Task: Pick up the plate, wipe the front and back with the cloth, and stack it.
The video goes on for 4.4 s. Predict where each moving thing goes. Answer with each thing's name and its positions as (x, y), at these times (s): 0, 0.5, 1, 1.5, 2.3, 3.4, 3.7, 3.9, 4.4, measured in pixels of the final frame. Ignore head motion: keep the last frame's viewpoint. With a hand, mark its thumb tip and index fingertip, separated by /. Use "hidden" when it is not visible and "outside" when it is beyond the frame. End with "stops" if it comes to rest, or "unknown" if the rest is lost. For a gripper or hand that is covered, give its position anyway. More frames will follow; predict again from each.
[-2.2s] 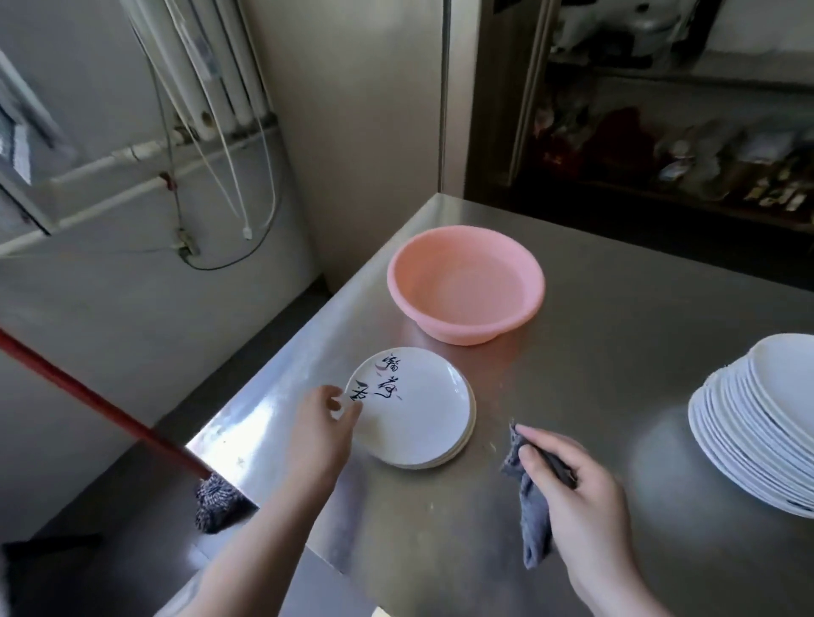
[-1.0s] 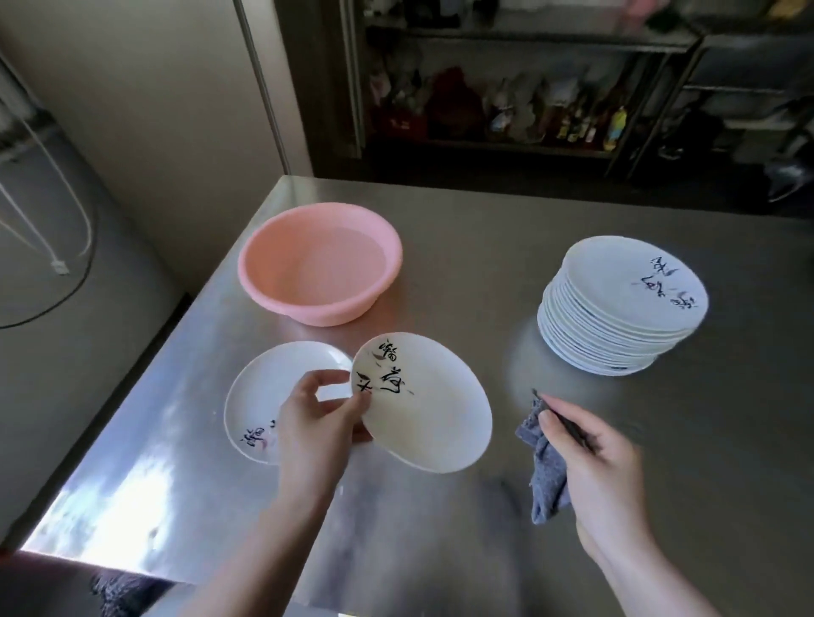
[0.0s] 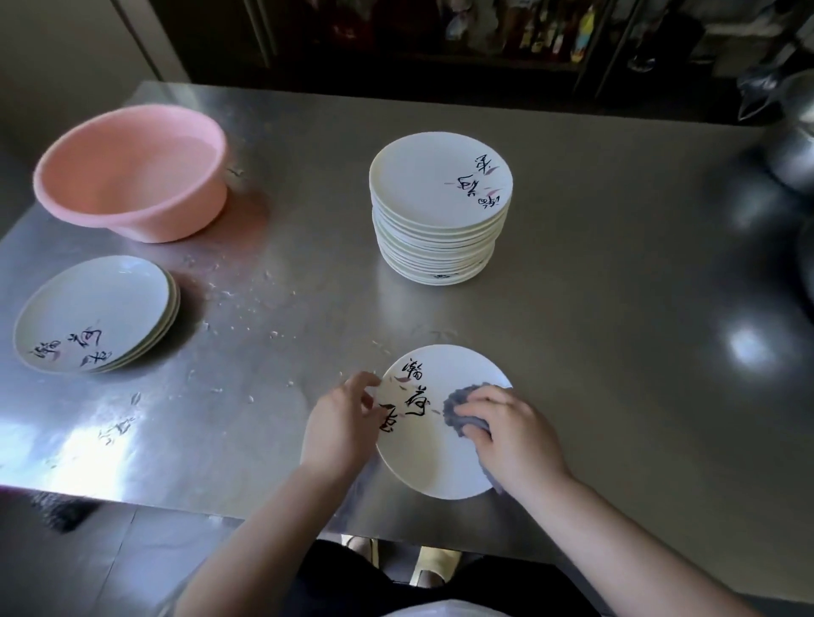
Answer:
white plate with black calligraphy: (444, 421) (444, 420) (441, 416) (442, 407) (446, 417) (443, 390) stops
gray cloth: (463, 410) (470, 411) (477, 379) (457, 353) (430, 363) (464, 418) (396, 421) (478, 409) (533, 408)
left hand: (382, 406)/(382, 381) (379, 409)/(380, 391) (372, 412)/(374, 393) (394, 354)/(391, 362) (408, 356)/(399, 358) (388, 356)/(379, 367) (382, 358)/(372, 368) (382, 359)/(375, 368) (451, 471)/(456, 424)
right hand: (467, 424)/(453, 414) (478, 436)/(458, 422) (488, 412)/(470, 396) (464, 371)/(447, 357) (424, 375)/(422, 369) (463, 436)/(451, 428) (390, 429)/(382, 417) (478, 425)/(463, 419) (526, 390)/(523, 371)

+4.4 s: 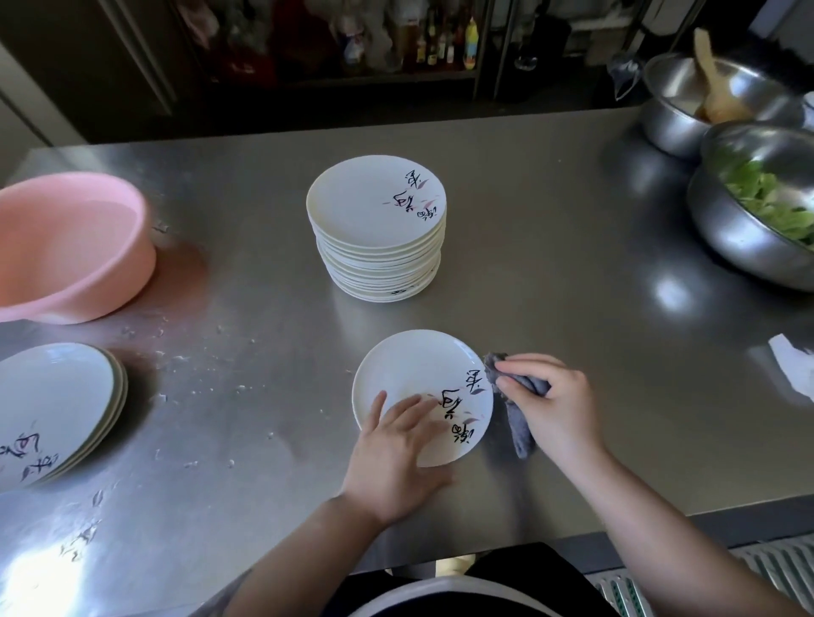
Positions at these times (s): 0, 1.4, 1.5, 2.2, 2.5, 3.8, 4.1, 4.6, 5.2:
white plate with black calligraphy: (422, 397) (368, 270) (363, 282) (362, 267) (321, 201) (395, 258) (397, 276) (384, 255) (350, 224)
gray cloth: (513, 397) (383, 259) (424, 204) (395, 152) (412, 194) (378, 107) (444, 171) (409, 174) (473, 213)
left hand: (452, 477)/(446, 431) (237, 209)/(302, 210) (241, 209)/(301, 209) (219, 158)/(273, 232) (158, 158)/(215, 133) (287, 159)/(348, 189) (269, 181)/(324, 219) (278, 191)/(326, 210) (252, 141)/(293, 163)
right hand: (502, 382)/(496, 365) (394, 279)/(370, 254) (430, 221)/(412, 190) (367, 118)/(339, 77) (407, 197)/(391, 157) (369, 109)/(337, 83) (411, 136)/(383, 115) (403, 185)/(382, 160) (461, 187)/(446, 159)

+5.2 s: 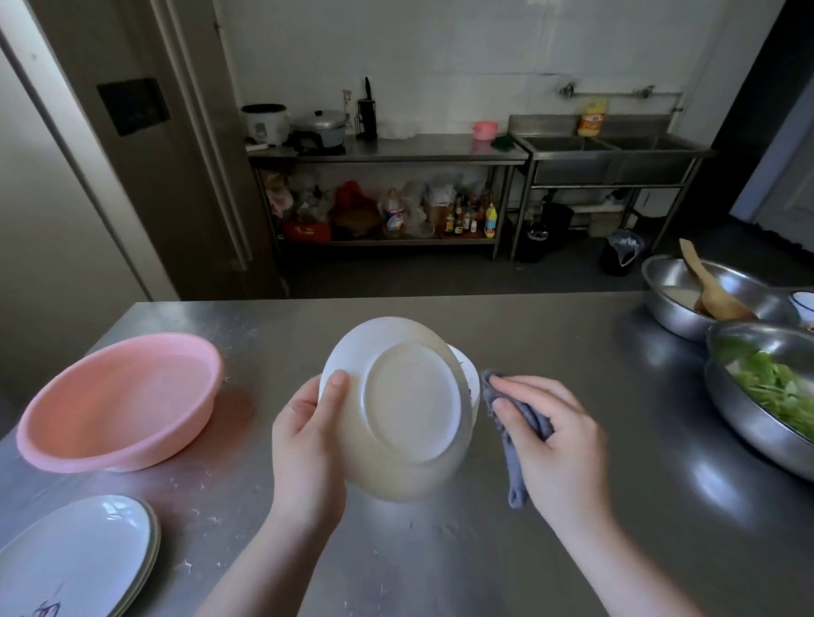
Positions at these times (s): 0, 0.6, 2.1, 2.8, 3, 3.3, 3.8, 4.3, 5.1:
white plate with black calligraphy: (397, 408) (424, 369) (416, 374) stops
white plate with black calligraphy: (70, 564) (70, 564) (70, 564) (70, 564) (39, 590) (43, 587) (28, 584) (242, 567) outside
gray cloth: (511, 430) (549, 446) (464, 503) (204, 594) (135, 585) (106, 585) (109, 579) (327, 582) outside
left hand: (342, 370)/(367, 382) (433, 389)/(429, 381) (312, 519)/(317, 494) outside outside outside outside (181, 583)/(170, 550) outside/(398, 615)
right hand: (499, 404)/(488, 385) (538, 419)/(532, 400) (443, 510)/(433, 482) (187, 610)/(165, 586) (124, 597)/(96, 575) (97, 590)/(70, 568) (109, 579)/(72, 559) (316, 571)/(301, 542) outside/(488, 593)

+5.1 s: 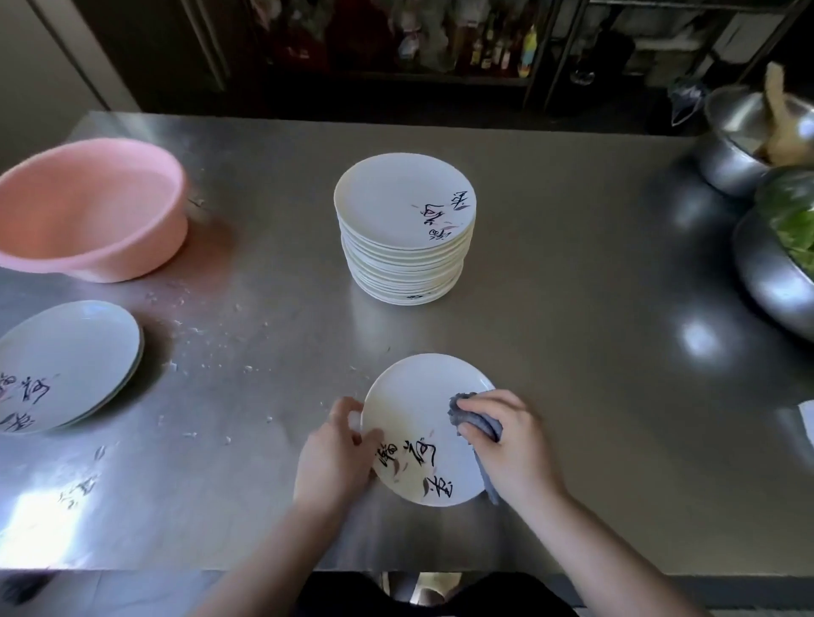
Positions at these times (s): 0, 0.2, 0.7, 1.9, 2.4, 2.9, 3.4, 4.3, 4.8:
white plate with black calligraphy: (430, 429) (433, 427) (436, 428) (441, 425) (443, 424) (447, 429) (452, 426) (449, 405) (442, 399)
gray cloth: (474, 426) (454, 421) (437, 437) (424, 373) (428, 373) (439, 377) (453, 375) (471, 366) (460, 440)
left hand: (375, 430)/(368, 415) (370, 417)/(367, 407) (366, 419)/(367, 409) (397, 377)/(391, 376) (398, 367)/(399, 366) (410, 371)/(403, 371) (405, 384)/(387, 389) (391, 367)/(384, 379) (374, 375)/(370, 388)
right hand: (461, 427)/(454, 403) (453, 425)/(448, 409) (445, 454)/(425, 441) (435, 382)/(419, 375) (434, 383)/(420, 370) (445, 387)/(432, 375) (462, 384)/(448, 374) (479, 374)/(469, 367) (463, 446)/(446, 436)

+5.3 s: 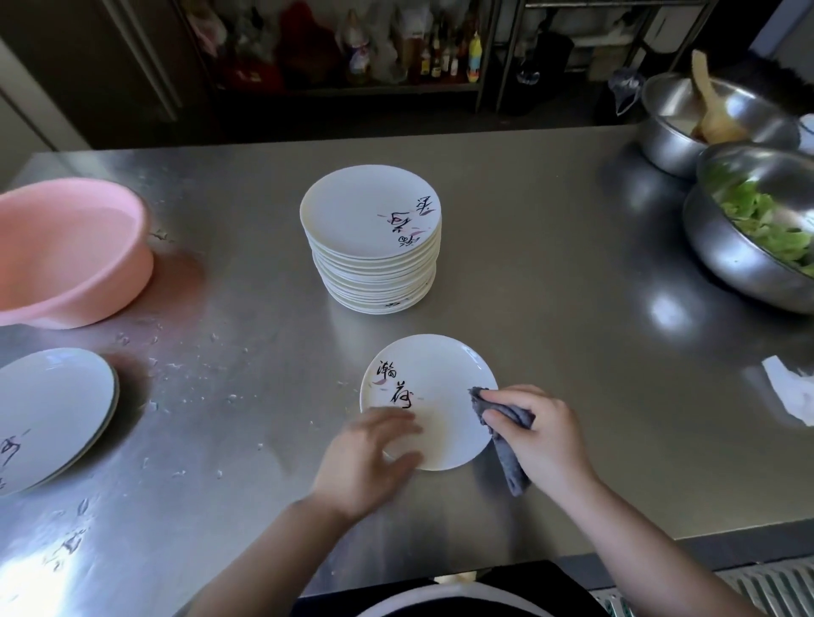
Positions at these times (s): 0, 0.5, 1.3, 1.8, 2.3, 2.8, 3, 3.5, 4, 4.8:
white plate with black calligraphy: (429, 401) (429, 399) (412, 342) (390, 283) (408, 285) (398, 286) (402, 282) (369, 142) outside outside
gray cloth: (501, 430) (508, 436) (479, 331) (431, 247) (398, 268) (404, 179) (446, 188) (386, 177) outside outside
left hand: (417, 458)/(419, 435) (445, 467)/(440, 456) (329, 317)/(367, 311) (290, 250)/(339, 255) (328, 238)/(357, 258) (350, 248)/(377, 253) (323, 237)/(351, 257) (253, 146)/(310, 142) unknown
right hand: (491, 414)/(478, 395) (495, 418)/(489, 396) (465, 326)/(453, 295) (440, 271)/(412, 248) (406, 289)/(381, 274) (410, 191)/(375, 166) (427, 172)/(399, 142) (386, 209)/(359, 174) outside outside

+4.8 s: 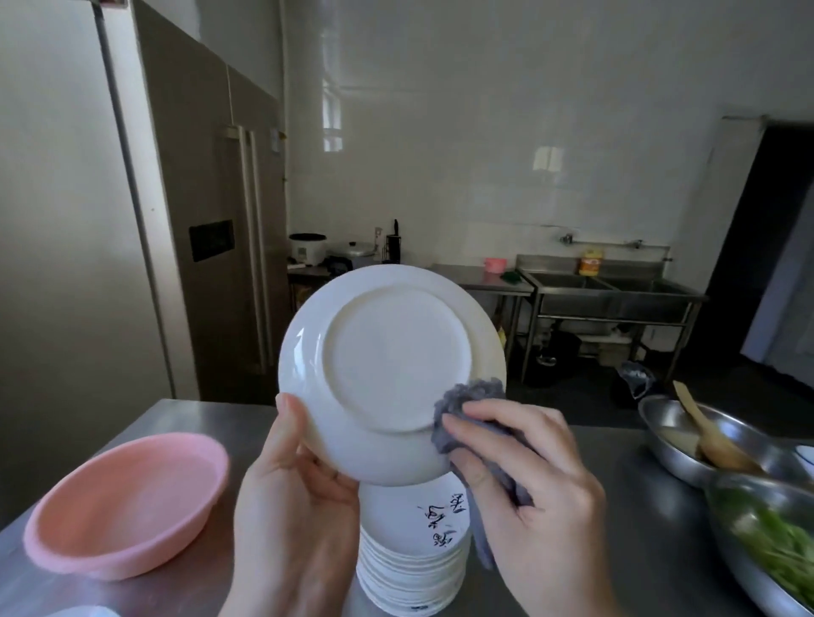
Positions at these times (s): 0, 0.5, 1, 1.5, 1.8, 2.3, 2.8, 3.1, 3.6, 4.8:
white plate with black calligraphy: (392, 375) (419, 403) (451, 428) (415, 473) (373, 476) (416, 476) (415, 501) (420, 493) stops
gray cloth: (469, 421) (538, 437) (434, 400) (512, 462) (527, 498) (542, 547) (543, 562) (539, 581) outside outside
left hand: (295, 387)/(350, 378) (327, 403)/(366, 389) (381, 416)/(410, 421) (334, 436)/(366, 425) (321, 444)/(342, 449) (424, 489)/(420, 497) (431, 555)/(438, 544) (432, 543)/(438, 533) outside outside
right hand: (461, 436)/(450, 413) (517, 408)/(511, 383) (427, 419)/(413, 390) (491, 441)/(480, 414) (510, 471)/(502, 449) (523, 521)/(515, 501) (526, 535)/(518, 515) (519, 551)/(513, 531) outside outside

